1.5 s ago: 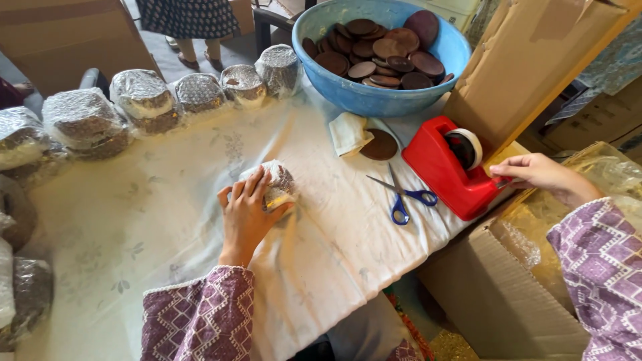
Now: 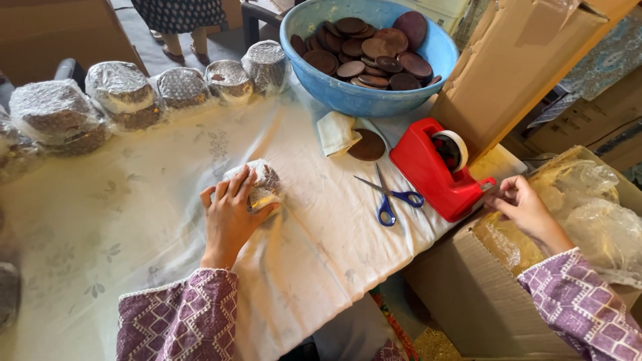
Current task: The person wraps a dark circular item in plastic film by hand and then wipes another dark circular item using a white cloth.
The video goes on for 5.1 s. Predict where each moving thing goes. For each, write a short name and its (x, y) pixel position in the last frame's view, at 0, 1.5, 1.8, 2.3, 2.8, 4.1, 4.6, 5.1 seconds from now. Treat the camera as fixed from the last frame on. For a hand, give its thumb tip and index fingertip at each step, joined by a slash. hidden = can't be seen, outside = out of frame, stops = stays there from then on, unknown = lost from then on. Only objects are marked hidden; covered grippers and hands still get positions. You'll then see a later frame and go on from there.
bubble-wrapped round wooden item: (257, 183) (249, 183) (246, 185) (249, 184) (252, 183) (237, 180) (239, 185) (239, 185)
left hand: (276, 204)/(251, 170) (259, 198)/(244, 176) (257, 196)/(239, 164) (260, 197)/(248, 177) (260, 198)/(251, 177) (264, 199)/(236, 163) (208, 187)/(210, 197) (220, 192)/(215, 194)
right hand: (492, 200)/(501, 194) (256, 172)/(263, 158) (260, 176)/(265, 163) (262, 177)/(274, 168) (271, 179)/(290, 171) (271, 174)/(270, 140) (272, 146)/(270, 145) (421, 136)/(417, 132)

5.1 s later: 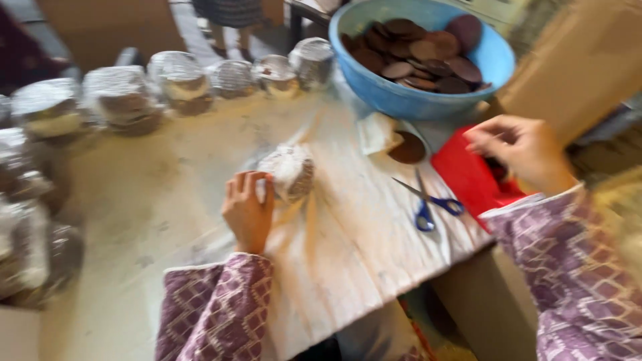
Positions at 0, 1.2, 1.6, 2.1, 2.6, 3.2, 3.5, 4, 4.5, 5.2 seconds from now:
left hand: (268, 176)/(263, 178) (275, 174)/(270, 174) (277, 174)/(273, 175) (276, 174)/(272, 174) (284, 182)/(282, 173) (304, 194)/(292, 170) (304, 194)/(292, 173) (301, 190)/(290, 164) (301, 189)/(293, 168) (264, 171)/(259, 175)
right hand: (477, 137)/(472, 133) (541, 161)/(535, 169) (554, 190)/(567, 179) (545, 209)/(558, 202) (572, 194)/(591, 183) (308, 159)/(314, 144) (296, 164)/(301, 150) (296, 163)/(304, 149) (308, 162)/(324, 154) (311, 143)/(309, 156)

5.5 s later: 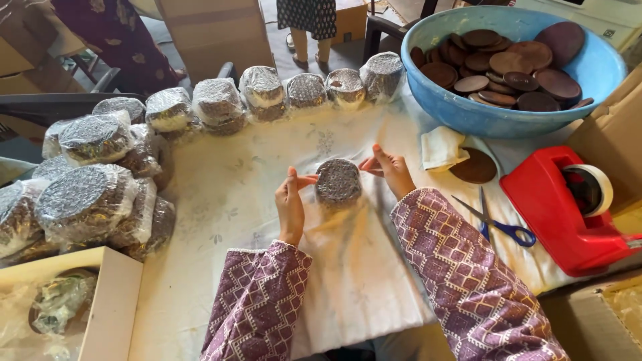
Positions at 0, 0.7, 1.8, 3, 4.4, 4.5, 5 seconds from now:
bubble-wrapped round wooden item: (338, 182) (334, 181) (334, 185) (329, 193) (349, 105) (337, 90) (312, 78)
left hand: (291, 171)/(313, 180) (335, 188)/(308, 159) (319, 179)/(314, 164) (332, 189)/(329, 175) (326, 181)/(317, 173) (330, 182)/(318, 173) (334, 184)/(317, 173)
right hand: (378, 147)/(367, 165) (339, 180)/(343, 151) (354, 176)/(354, 163) (349, 194)/(345, 175) (351, 122)/(371, 97) (335, 108)/(365, 80) (301, 91)/(344, 74)

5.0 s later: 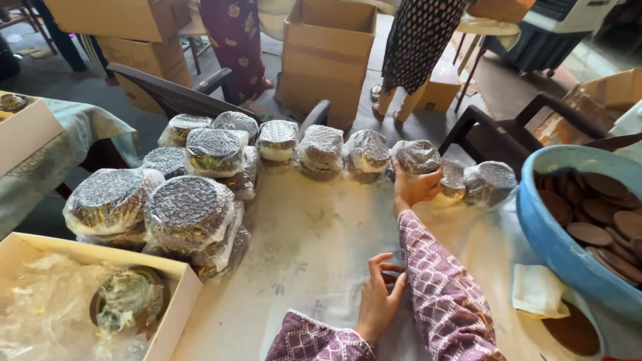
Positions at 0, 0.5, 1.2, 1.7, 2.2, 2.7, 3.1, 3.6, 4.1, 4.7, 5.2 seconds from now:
left hand: (405, 276)/(389, 255) (401, 279)/(391, 259) (401, 276)/(393, 260) (400, 290)/(390, 267) outside outside unknown
right hand: (394, 159)/(444, 159) (399, 167)/(449, 157) (386, 166)/(425, 151) (407, 272)/(408, 234) (410, 293)/(415, 280) (391, 309)/(394, 284) stops

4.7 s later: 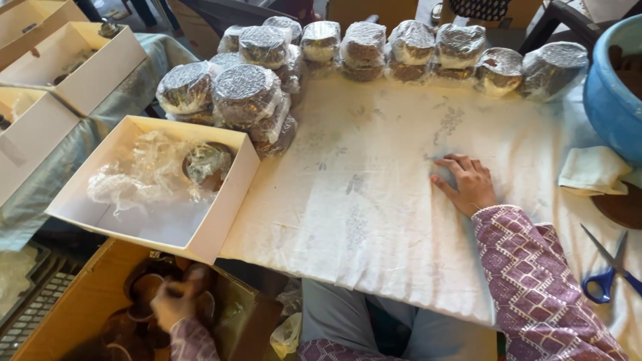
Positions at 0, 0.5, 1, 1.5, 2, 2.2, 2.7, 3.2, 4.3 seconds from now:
dark wooden cup-shaped holder: (177, 291) (122, 315) (293, 229) (432, 162) (436, 166) (436, 166) (431, 172) stops
crumpled clear plastic scrap: hidden hidden (307, 227) (446, 170) (428, 147) (298, 107) hidden hidden hidden
left hand: (194, 280)/(169, 284) (140, 316)/(72, 344) (315, 253)/(253, 222) (431, 178)/(418, 134) (424, 159)/(423, 154) (290, 118)/(290, 113) (129, 152)/(143, 136) (140, 121)/(140, 134) (128, 123)/(103, 94)
right hand: (435, 180)/(439, 161) (433, 180)/(437, 162) (433, 180)/(438, 160) (473, 153)/(436, 145) (468, 154)/(442, 143) (470, 155)/(446, 145) (461, 160)/(443, 149) stops

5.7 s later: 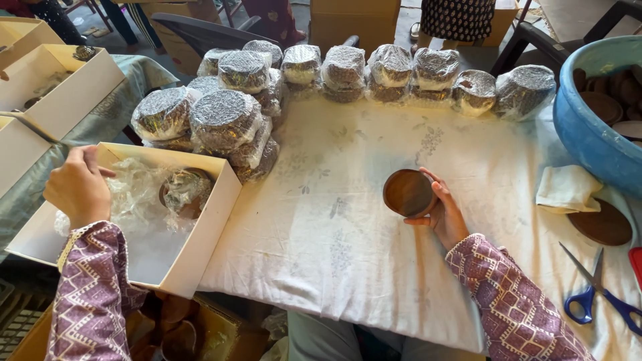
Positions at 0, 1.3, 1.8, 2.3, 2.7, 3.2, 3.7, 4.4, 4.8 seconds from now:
dark wooden cup-shaped holder: (410, 194) (414, 181) (404, 185) (400, 189) (407, 184) (414, 180) (409, 188) (416, 183) (405, 197)
white cloth: (568, 189) (551, 175) (421, 161) (416, 165) (422, 168) (435, 178) (419, 173) (429, 168) (420, 170)
left hand: (105, 152)/(96, 149) (420, 208)/(419, 194) (419, 216)/(402, 201) (402, 205)/(409, 204) (413, 204)/(410, 199) (416, 204)/(414, 197) (414, 204)/(417, 192) (421, 205)/(416, 199) (411, 208)/(415, 197)
right hand: (435, 180)/(420, 168) (527, 180)/(542, 178) (419, 173)/(427, 163) (395, 188)/(401, 158) (428, 172)/(435, 154) (439, 171)/(434, 163) (418, 177)/(418, 159) (435, 168)/(430, 157) (408, 188)/(414, 162)

